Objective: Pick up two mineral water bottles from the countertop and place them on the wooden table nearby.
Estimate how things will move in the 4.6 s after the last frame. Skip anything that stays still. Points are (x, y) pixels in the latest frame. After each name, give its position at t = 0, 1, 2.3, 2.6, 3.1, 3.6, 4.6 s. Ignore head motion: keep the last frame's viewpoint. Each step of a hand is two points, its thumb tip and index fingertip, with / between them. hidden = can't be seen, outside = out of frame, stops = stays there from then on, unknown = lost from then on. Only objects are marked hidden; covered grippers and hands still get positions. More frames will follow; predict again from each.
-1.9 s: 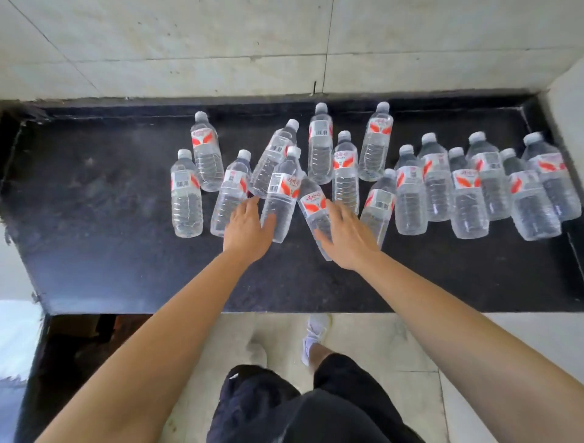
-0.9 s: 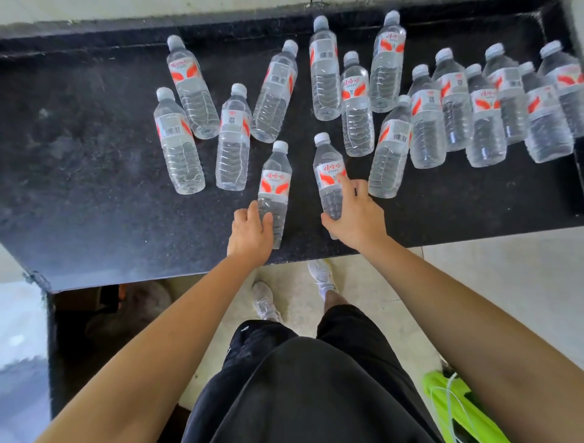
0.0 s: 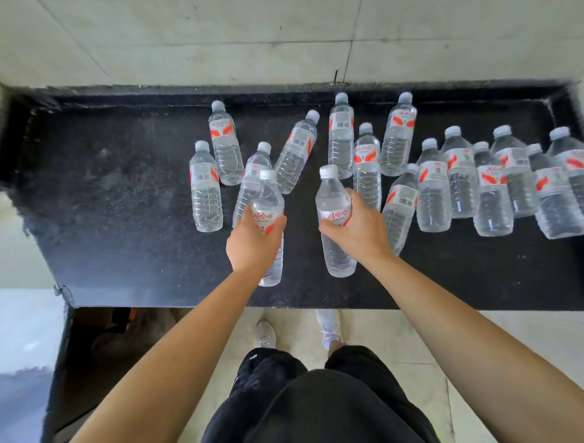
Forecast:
clear water bottle with red and white label: (267, 228) hidden hidden hidden outside outside hidden

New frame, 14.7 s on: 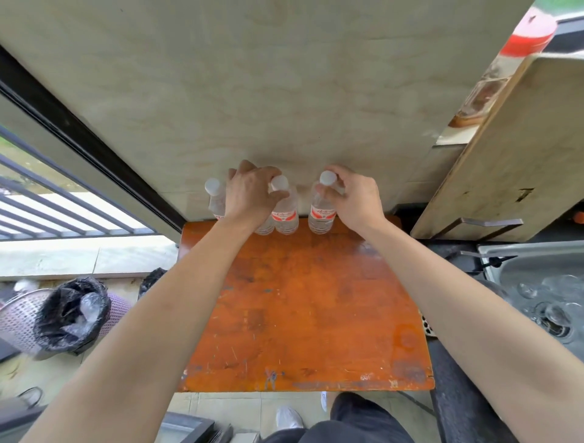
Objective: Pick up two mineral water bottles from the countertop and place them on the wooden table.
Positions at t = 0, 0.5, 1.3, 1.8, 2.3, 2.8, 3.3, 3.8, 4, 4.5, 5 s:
clear water bottle with red and white label: (323, 204) (317, 204) (311, 202) stops
left hand: (286, 188)/(278, 171) (290, 182)/(276, 161) outside unknown
right hand: (319, 183)/(327, 168) (309, 182)/(321, 164) outside unknown

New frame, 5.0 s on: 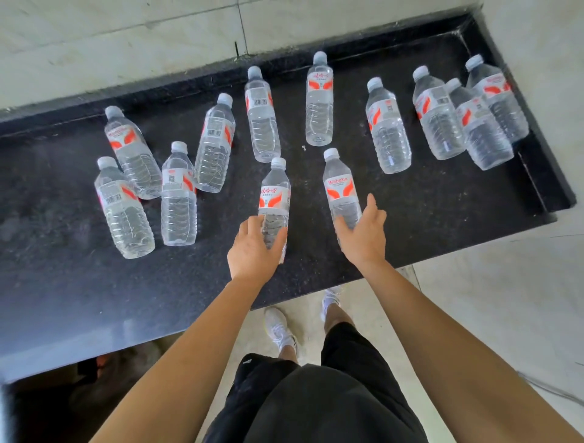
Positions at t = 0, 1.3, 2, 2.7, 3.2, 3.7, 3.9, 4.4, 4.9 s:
clear water bottle with red and white label: (274, 208) (257, 226) (172, 238) outside hidden hidden hidden hidden hidden
clear water bottle with red and white label: (342, 196) (337, 229) (283, 206) outside hidden hidden hidden hidden outside
left hand: (284, 228)/(260, 220) (271, 218)/(246, 211) (193, 231)/(151, 222) unknown
right hand: (337, 214)/(368, 196) (315, 232)/(348, 217) (259, 214)/(274, 194) outside unknown

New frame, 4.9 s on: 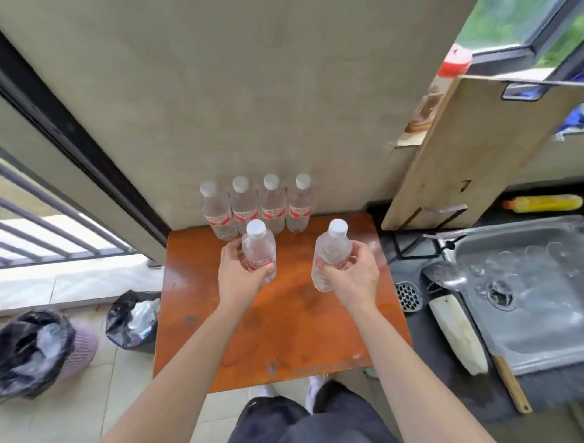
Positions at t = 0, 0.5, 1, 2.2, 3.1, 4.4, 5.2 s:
clear water bottle with red and white label: (259, 251) (263, 249) (311, 219) (331, 193) (373, 219) hidden hidden
clear water bottle with red and white label: (331, 256) (331, 258) (354, 230) (355, 193) (403, 217) hidden hidden
left hand: (275, 267)/(248, 240) (270, 245)/(250, 221) (314, 206)/(304, 193) (339, 181)/(321, 176) (526, 244)/(536, 195) unknown
right hand: (318, 259)/(342, 243) (329, 246)/(339, 228) (356, 213)/(364, 216) (351, 175)/(359, 173) outside unknown

